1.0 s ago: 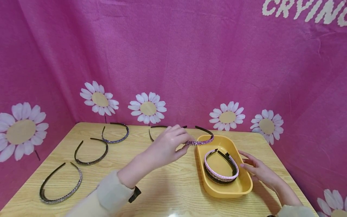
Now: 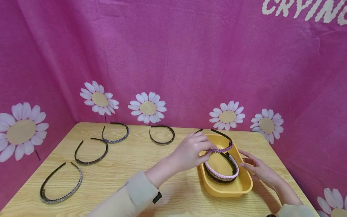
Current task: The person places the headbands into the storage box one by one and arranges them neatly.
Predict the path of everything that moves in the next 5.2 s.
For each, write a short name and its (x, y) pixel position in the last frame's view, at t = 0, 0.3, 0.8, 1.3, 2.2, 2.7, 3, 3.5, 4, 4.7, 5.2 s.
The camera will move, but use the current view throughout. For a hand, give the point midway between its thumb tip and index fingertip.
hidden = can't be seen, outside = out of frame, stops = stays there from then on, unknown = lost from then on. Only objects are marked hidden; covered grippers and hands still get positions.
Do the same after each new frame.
purple rhinestone headband: (220, 150) (224, 154) (226, 159) (227, 166) (227, 173) (227, 175) (227, 175) (226, 175) stops
left hand: (214, 149) (218, 153) (222, 158) (223, 164) (223, 170) (223, 172) (223, 171) (222, 170) (219, 166) (206, 158) (189, 153)

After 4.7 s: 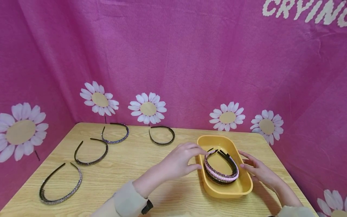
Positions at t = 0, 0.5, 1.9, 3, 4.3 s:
silver rhinestone headband: (66, 198) (66, 198) (66, 198) (66, 198) (73, 191)
left hand: (206, 158) (189, 154) (137, 152) (103, 162) (80, 189)

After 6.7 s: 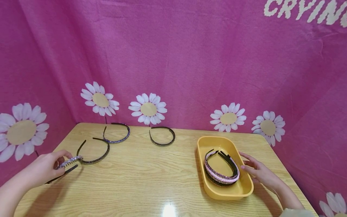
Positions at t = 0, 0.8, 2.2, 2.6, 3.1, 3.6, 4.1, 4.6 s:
silver rhinestone headband: (70, 161) (77, 155) (106, 138) (116, 135) (132, 133) (150, 133) (168, 137) (186, 143)
left hand: (75, 162) (83, 154) (112, 138) (121, 135) (136, 133) (154, 133) (172, 137) (186, 142)

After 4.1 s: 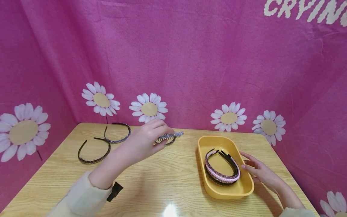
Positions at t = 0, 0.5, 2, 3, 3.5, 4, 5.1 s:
silver rhinestone headband: (169, 136) (186, 142) (228, 160) (229, 170) (230, 173) stops
left hand: (173, 136) (187, 141) (222, 158) (230, 168) (232, 171) (230, 171) (232, 174)

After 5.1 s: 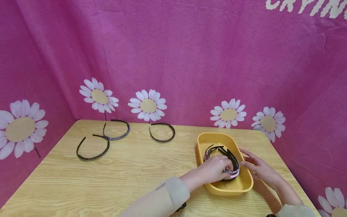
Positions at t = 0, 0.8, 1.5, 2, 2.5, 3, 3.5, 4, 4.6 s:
left hand: (231, 171) (231, 168) (228, 167) (217, 160) (200, 147) (185, 139) (175, 134) (166, 133) (164, 137)

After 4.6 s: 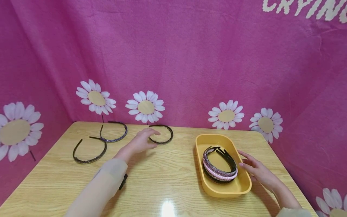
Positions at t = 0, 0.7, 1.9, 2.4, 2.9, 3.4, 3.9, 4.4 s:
left hand: (162, 138) (164, 143) (165, 147) (167, 146) (167, 147) (166, 146) (165, 145) (163, 144)

